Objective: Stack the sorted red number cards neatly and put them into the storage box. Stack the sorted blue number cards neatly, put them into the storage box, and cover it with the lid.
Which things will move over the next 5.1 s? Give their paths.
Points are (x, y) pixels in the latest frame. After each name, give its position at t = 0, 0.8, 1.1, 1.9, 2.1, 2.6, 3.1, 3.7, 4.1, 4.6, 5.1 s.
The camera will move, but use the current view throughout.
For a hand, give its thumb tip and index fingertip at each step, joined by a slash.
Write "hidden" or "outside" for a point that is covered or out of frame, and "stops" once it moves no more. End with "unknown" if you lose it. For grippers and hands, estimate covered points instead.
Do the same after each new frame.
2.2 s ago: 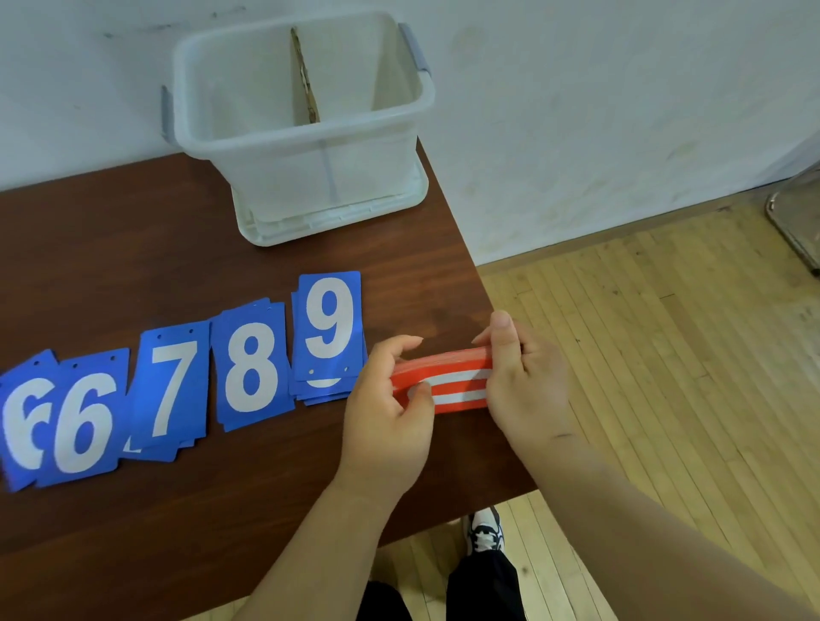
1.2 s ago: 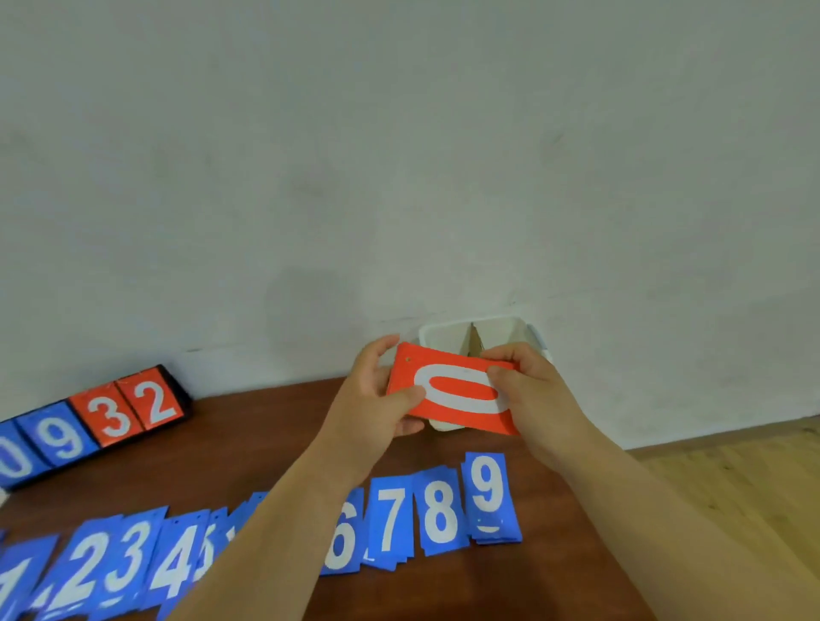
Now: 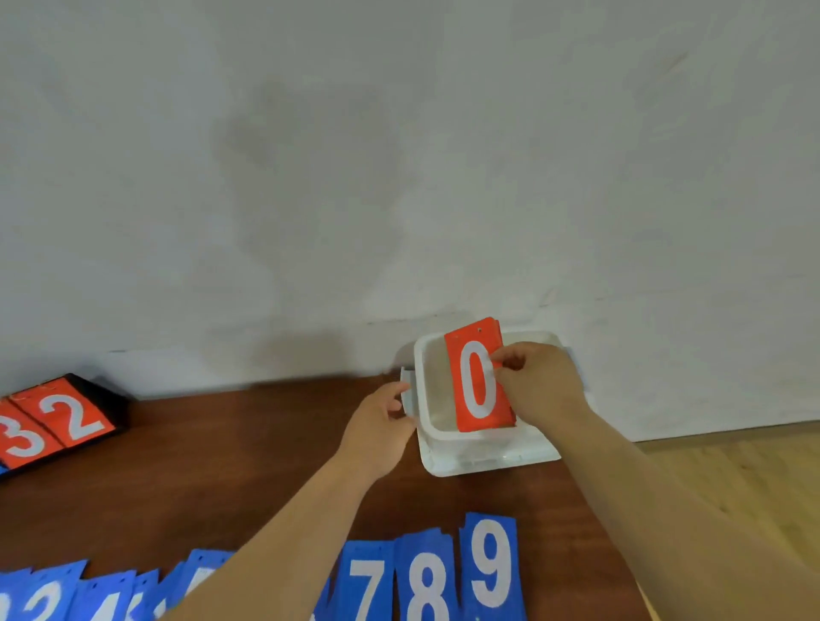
stack of red number cards: (478, 376) (445, 405) (439, 402) (412, 432) hidden hidden hidden hidden hidden hidden hidden
left hand: (417, 413)/(411, 383) (420, 411)/(419, 381) (421, 409)/(421, 380) outside/(118, 597) outside outside outside outside outside outside outside
right hand: (498, 360)/(487, 358) (452, 395)/(461, 390) (449, 410)/(452, 405) (241, 614)/(267, 528) outside/(156, 561) outside/(31, 598) outside outside outside outside outside

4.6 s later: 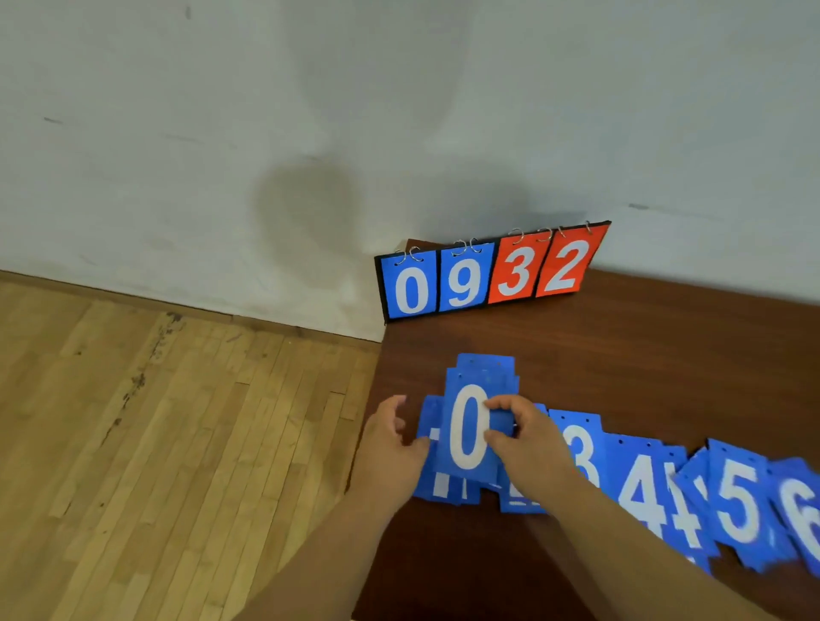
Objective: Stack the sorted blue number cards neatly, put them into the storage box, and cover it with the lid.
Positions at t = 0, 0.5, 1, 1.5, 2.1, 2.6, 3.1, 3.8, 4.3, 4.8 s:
blue card stack with 0 on top: (474, 425) (576, 488) (583, 496) (503, 457) (603, 472) (682, 515) (643, 496) (583, 467) (711, 523) (765, 562)
blue number 1 cards: (436, 457) (452, 454) (454, 461) (446, 456) hidden hidden hidden hidden hidden hidden
blue number 2 cards: (519, 493) (519, 493) (519, 493) (519, 493) (519, 493) (523, 449) (505, 457) (546, 469) hidden hidden
blue number 3 cards: (579, 448) (579, 448) (579, 448) (579, 448) (579, 448) (579, 448) (579, 448) (579, 448) (573, 465) (559, 460)
left hand: (428, 434)/(402, 390) (468, 478)/(422, 420) (464, 480)/(436, 428) (441, 465)/(447, 425) (538, 460)/(509, 416) (543, 486)/(511, 428) (515, 482)/(496, 432) (551, 454)/(568, 422) (613, 484)/(576, 439) (599, 504)/(572, 456)
right hand: (486, 430)/(483, 405) (599, 496)/(597, 471) (604, 503)/(604, 481) (525, 468)/(521, 440) (621, 477)/(622, 461) (707, 525)/(705, 507) (664, 504)/(664, 486) (594, 473)/(596, 452) (740, 533)/(742, 513) (796, 571)/(798, 552)

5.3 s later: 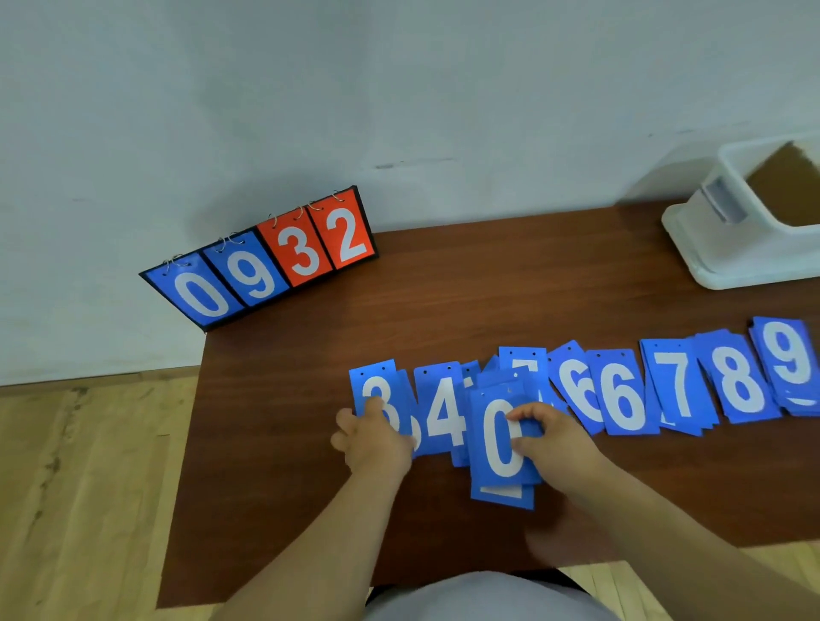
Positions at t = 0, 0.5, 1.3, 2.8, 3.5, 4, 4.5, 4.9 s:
blue card stack with 0 on top: (502, 437) (487, 440) (387, 416) (589, 423) (549, 431) (540, 430) (487, 433) (486, 438)
blue number 3 cards: (382, 403) (381, 402) (314, 421) hidden hidden hidden hidden hidden
blue number 4 cards: (445, 411) (445, 411) (445, 411) (470, 420) (458, 427) (452, 424) (420, 444) (440, 444)
left hand: (410, 436)/(379, 397) (401, 434)/(392, 400) (319, 430)/(321, 375) (472, 448)/(456, 412) (464, 465)/(451, 434) (454, 459)/(445, 433) (411, 449)/(413, 423) (431, 441)/(453, 418)
right hand: (510, 435)/(509, 418) (496, 443)/(495, 424) (406, 415)/(386, 395) (602, 419)/(588, 402) (558, 425)/(545, 409) (548, 426)/(539, 409) (497, 433)/(483, 411) (494, 440)/(486, 418)

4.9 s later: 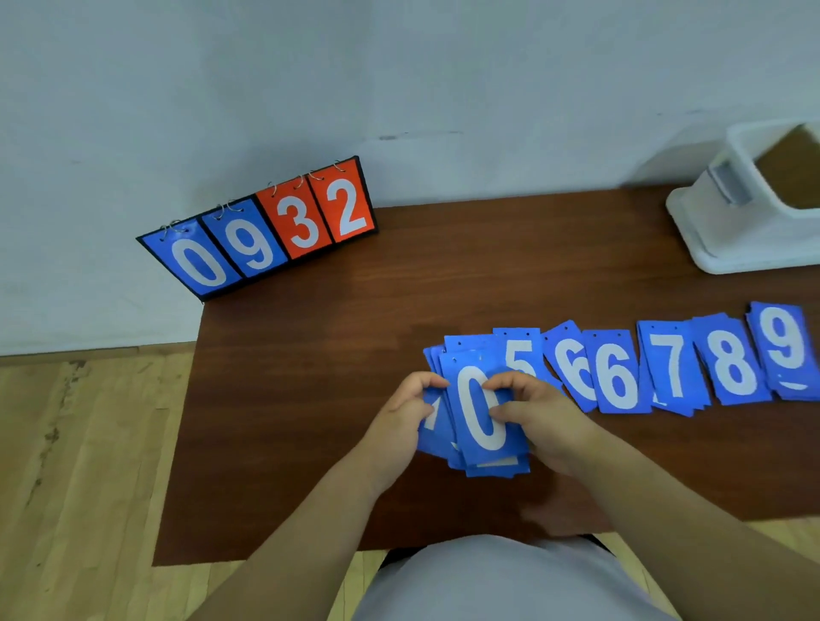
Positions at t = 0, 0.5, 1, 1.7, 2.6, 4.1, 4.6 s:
blue card stack with 0 on top: (482, 408) (622, 389) (656, 380) (609, 378) (545, 396) (747, 384) (704, 379)
blue number 5 cards: (519, 352) (529, 363) (528, 383) (487, 389) (504, 377) hidden hidden
left hand: (427, 409)/(449, 388) (536, 375)/(481, 345) (525, 409)/(492, 364) (476, 386)/(457, 357) (508, 398)/(504, 352) (598, 383)/(556, 339) (586, 383)/(548, 343)
right hand: (489, 411)/(482, 390) (640, 393)/(630, 374) (668, 375)/(660, 360) (624, 378)/(616, 360) (553, 403)/(549, 384) (765, 382)/(755, 368) (721, 379)/(712, 363)

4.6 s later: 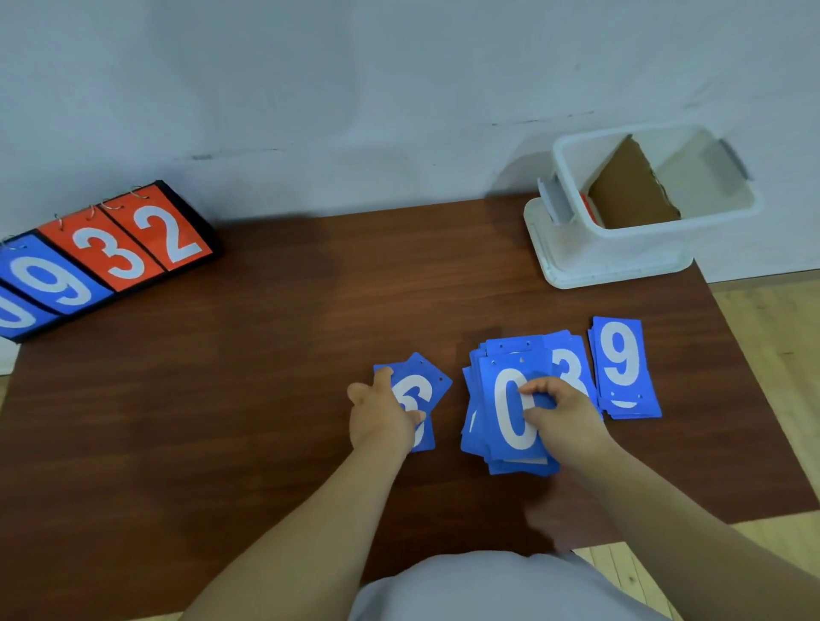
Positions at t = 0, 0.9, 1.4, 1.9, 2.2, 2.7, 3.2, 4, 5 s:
blue card stack with 0 on top: (514, 407) (424, 424) (584, 407) (665, 403) (649, 397) (574, 394) (512, 398) (696, 385) (724, 411)
blue number 6 cards: (413, 401) (346, 420) hidden hidden hidden hidden hidden hidden hidden
blue number 7 cards: (503, 383) (503, 383) (503, 383) (510, 396) (506, 411) (503, 410) (474, 427) hidden hidden
left hand: (419, 411)/(387, 369) (374, 407)/(385, 380) (494, 404)/(453, 366) (527, 411)/(483, 366) (494, 418)/(492, 386) (481, 413)/(494, 363) (475, 377)/(492, 374) (600, 377)/(589, 351) (585, 401)/(535, 355)
right hand: (530, 406)/(520, 391) (435, 431)/(430, 409) (599, 416)/(593, 393) (681, 403)/(675, 388) (661, 398)/(655, 381) (585, 401)/(578, 379) (521, 402)/(513, 381) (709, 392)/(705, 373) (737, 408)/(732, 395)

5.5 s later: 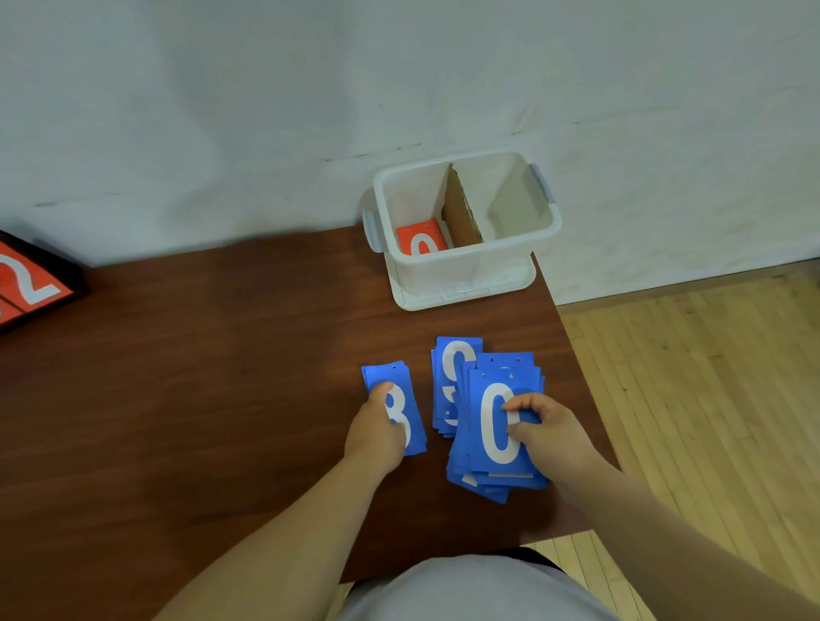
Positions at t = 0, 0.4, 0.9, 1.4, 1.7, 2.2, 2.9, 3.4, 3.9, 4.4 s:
blue card stack with 0 on top: (498, 423) (439, 410) (347, 394) (410, 394) (505, 402) (589, 381) (560, 385) (452, 332) (364, 334) (384, 309)
blue number 8 cards: (395, 408) (339, 438) (286, 431) hidden hidden hidden hidden hidden hidden hidden
blue number 9 cards: (452, 378) (452, 378) (452, 378) (452, 378) (452, 378) (465, 378) (456, 404) (367, 360) (283, 377) (274, 368)
left hand: (394, 423)/(390, 384) (332, 452)/(330, 403) (290, 390)/(306, 363) (384, 387)/(393, 361) (448, 395)/(446, 371) (489, 401)/(439, 356) (447, 424)/(437, 372) (352, 377)/(346, 313) (265, 344)/(280, 299) (256, 372)/(239, 316)
right hand: (513, 423)/(506, 408) (450, 414)/(443, 396) (364, 397)/(350, 379) (421, 404)/(414, 382) (518, 407)/(505, 389) (601, 380)/(589, 364) (570, 381)/(560, 368) (462, 335)/(450, 316) (373, 334)/(360, 315) (396, 310)/(381, 289)

